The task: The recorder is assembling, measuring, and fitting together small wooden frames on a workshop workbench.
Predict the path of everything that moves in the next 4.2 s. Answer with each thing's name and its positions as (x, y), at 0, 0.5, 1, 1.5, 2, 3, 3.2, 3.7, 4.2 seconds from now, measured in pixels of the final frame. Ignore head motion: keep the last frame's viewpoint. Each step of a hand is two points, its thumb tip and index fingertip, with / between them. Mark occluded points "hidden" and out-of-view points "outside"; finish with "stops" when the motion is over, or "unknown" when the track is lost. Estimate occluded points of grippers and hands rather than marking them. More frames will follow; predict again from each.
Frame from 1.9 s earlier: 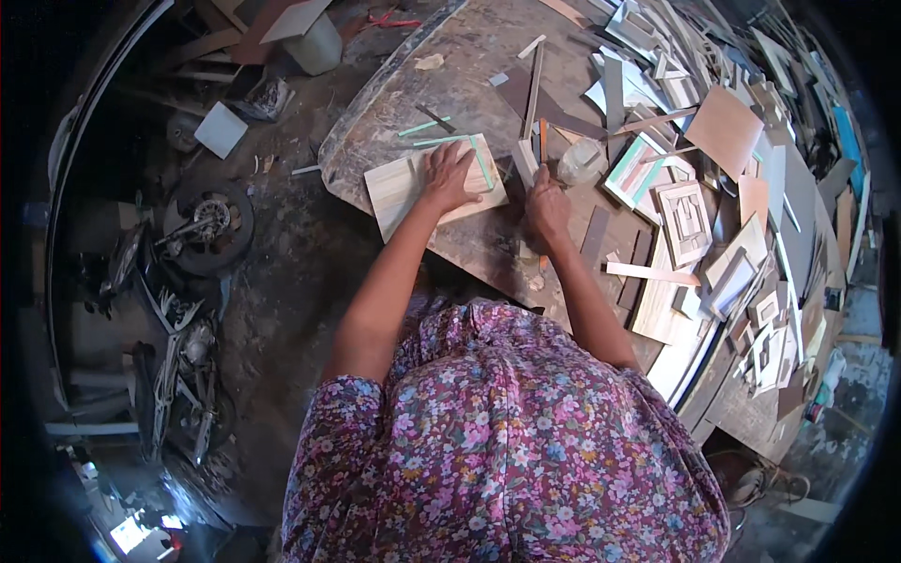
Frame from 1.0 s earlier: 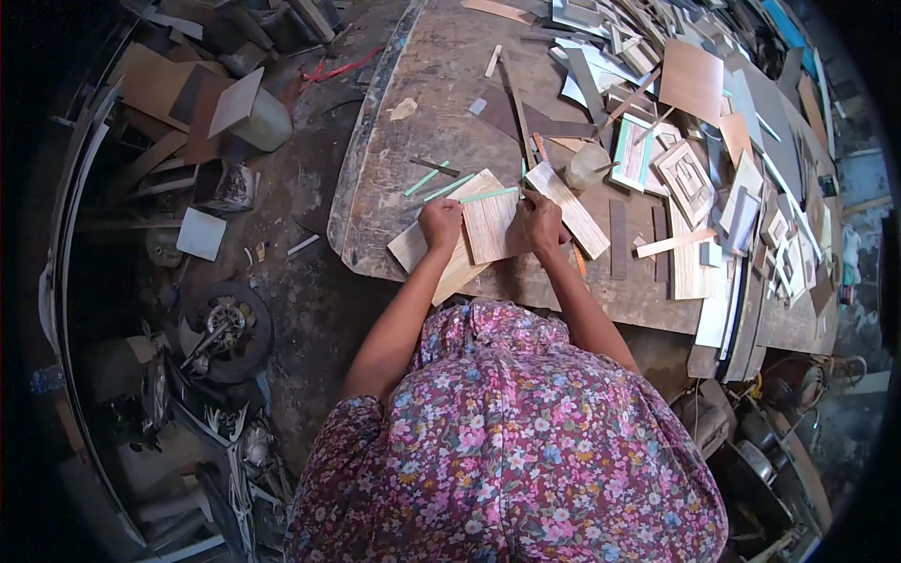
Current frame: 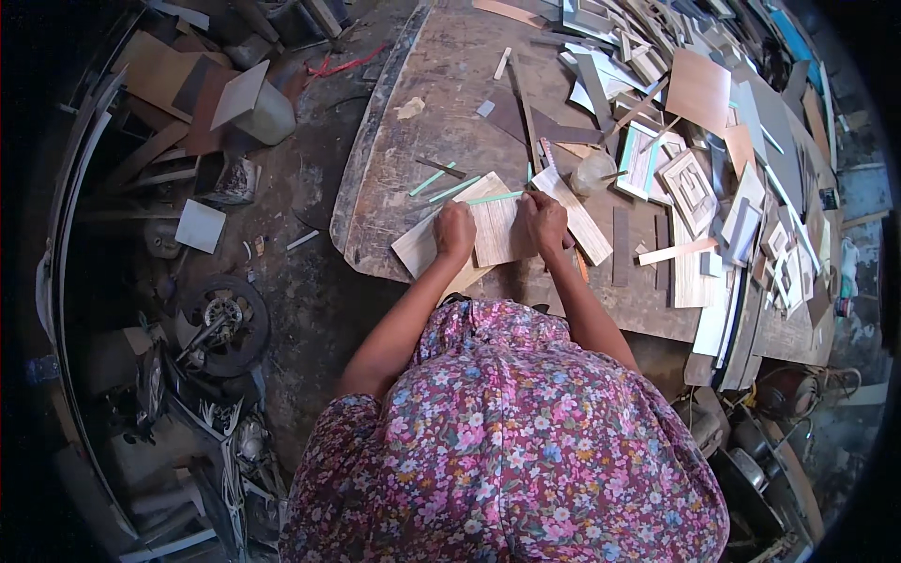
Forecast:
small wood-grain panel: (501, 232) (502, 228) (501, 232) (502, 229) (492, 220) (482, 204) stops
long flat wooden sanding block: (574, 215) (574, 215) (574, 215) (574, 215) (574, 215) (562, 215) (558, 217) (544, 221) (536, 220)
left hand: (465, 213)/(464, 215) (475, 210)/(481, 198) (489, 202)/(487, 200) (487, 200)/(479, 183) (511, 245)/(476, 203) (497, 227)/(480, 178) (494, 228)/(477, 176) (496, 224)/(484, 178) (497, 225)/(481, 183)
right hand: (525, 197)/(527, 193) (521, 189)/(525, 187) (521, 195)/(520, 190) (513, 193)/(518, 188) (517, 200)/(513, 190) (547, 201)/(560, 181) (545, 199)/(551, 177) (520, 196)/(504, 163) (504, 193)/(492, 165)

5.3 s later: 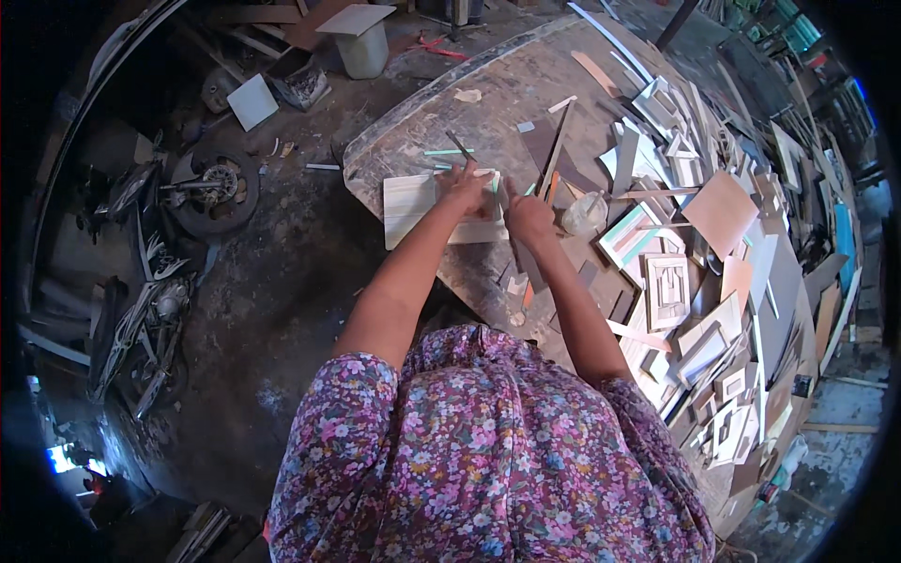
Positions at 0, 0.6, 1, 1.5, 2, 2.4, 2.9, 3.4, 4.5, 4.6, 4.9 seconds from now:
long flat wooden sanding block: (512, 228) (513, 234) (525, 268) (511, 228) (513, 249) (522, 262) (514, 234) (513, 224) (511, 225) (510, 230) (513, 222)
right hand: (514, 209)/(511, 178) (507, 212)/(503, 187) (515, 238)/(511, 207) (512, 205)/(506, 174) (513, 228)/(505, 196) (516, 237)/(512, 203) (505, 203)/(504, 175) (503, 196)/(504, 163) (502, 198)/(502, 165) (502, 203)/(503, 169) (504, 194)/(506, 162)

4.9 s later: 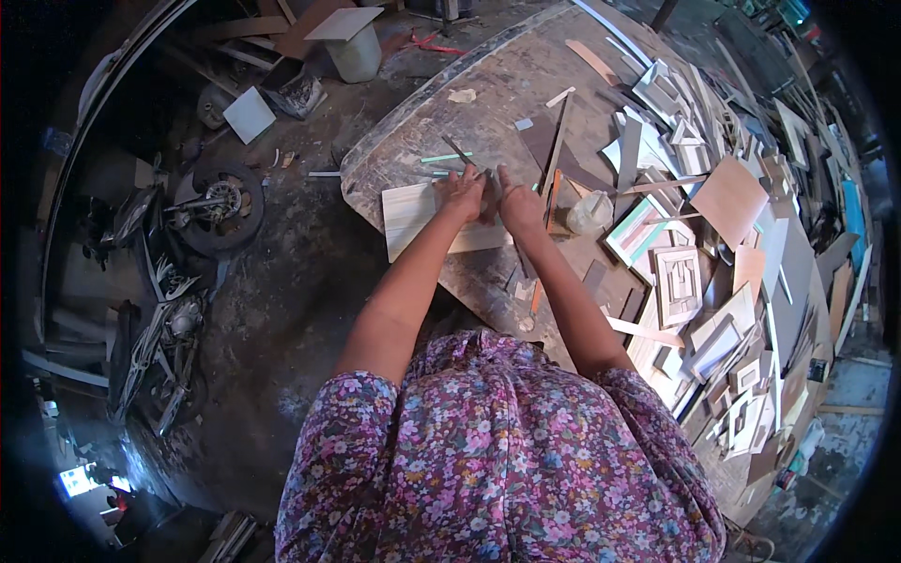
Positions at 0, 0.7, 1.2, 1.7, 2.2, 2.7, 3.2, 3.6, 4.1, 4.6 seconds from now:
long flat wooden sanding block: (514, 228) (538, 259) (512, 233) (513, 235) (510, 225) (511, 223) (520, 259) (509, 228) (511, 235) (510, 243)
right hand: (504, 197)/(504, 163) (533, 224)/(531, 183) (503, 206)/(499, 176) (503, 203)/(504, 170) (498, 196)/(497, 161) (503, 190)/(498, 159) (515, 240)/(509, 205) (503, 201)/(501, 173) (495, 214)/(496, 177) (495, 213)/(500, 179)

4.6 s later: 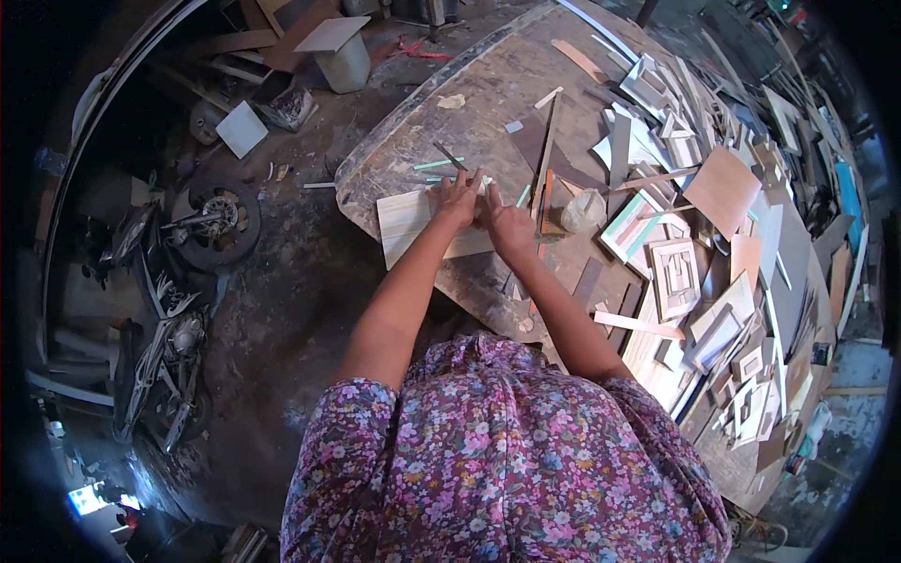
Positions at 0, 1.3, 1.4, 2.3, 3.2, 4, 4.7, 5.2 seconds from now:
thin mint-green strip: (484, 190) (490, 202) (493, 203) (486, 215) (491, 215) (484, 220) (537, 222) (559, 235)
small wood-grain panel: (476, 207) (475, 206) (477, 206) (475, 240) stops
long flat wooden sanding block: (507, 245) (526, 239) (523, 237) (547, 240) stops
left hand: (473, 225)/(480, 172) (479, 228)/(473, 165) (481, 228)/(475, 165) (457, 219)/(454, 216) (465, 213)/(462, 212) (461, 223)/(460, 218) (513, 214)/(513, 214) (552, 215)/(551, 213)
right hand: (490, 217)/(493, 182) (516, 207)/(525, 174) (517, 212)/(522, 178) (514, 227)/(518, 228) (518, 224)/(520, 228) (513, 224)/(517, 219) (560, 229)/(565, 228) (580, 226)/(603, 220)

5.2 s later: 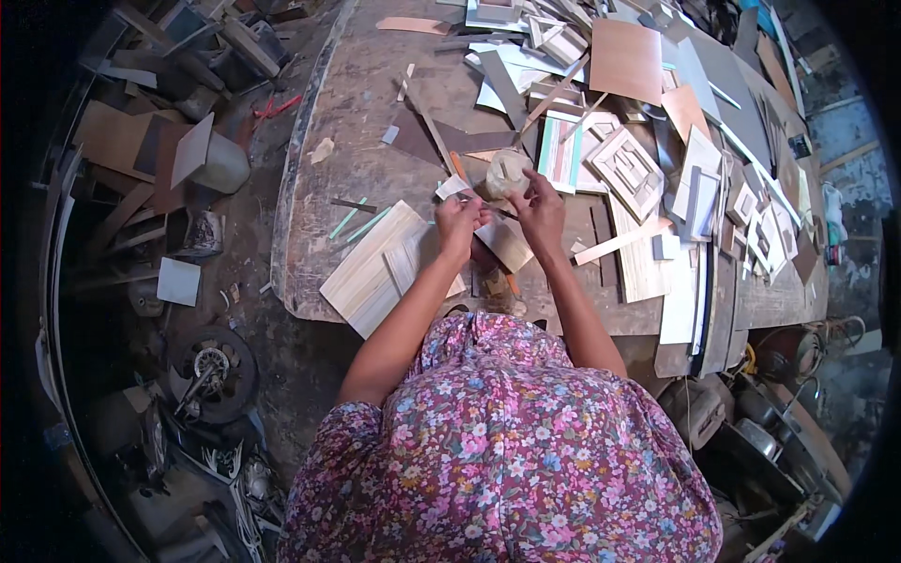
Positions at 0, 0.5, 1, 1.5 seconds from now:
thin mint-green strip: (496, 211) (497, 202) (476, 210) (454, 199)
thin wooden glue stick: (569, 132) (560, 142) (557, 161) (521, 174)
left hand: (477, 198)/(475, 195) (490, 186)/(490, 192) (470, 183)/(479, 181) (453, 201)/(457, 190)
right hand: (509, 193)/(527, 172) (511, 161)/(518, 165) (563, 144)/(559, 158) (547, 158)/(534, 174)

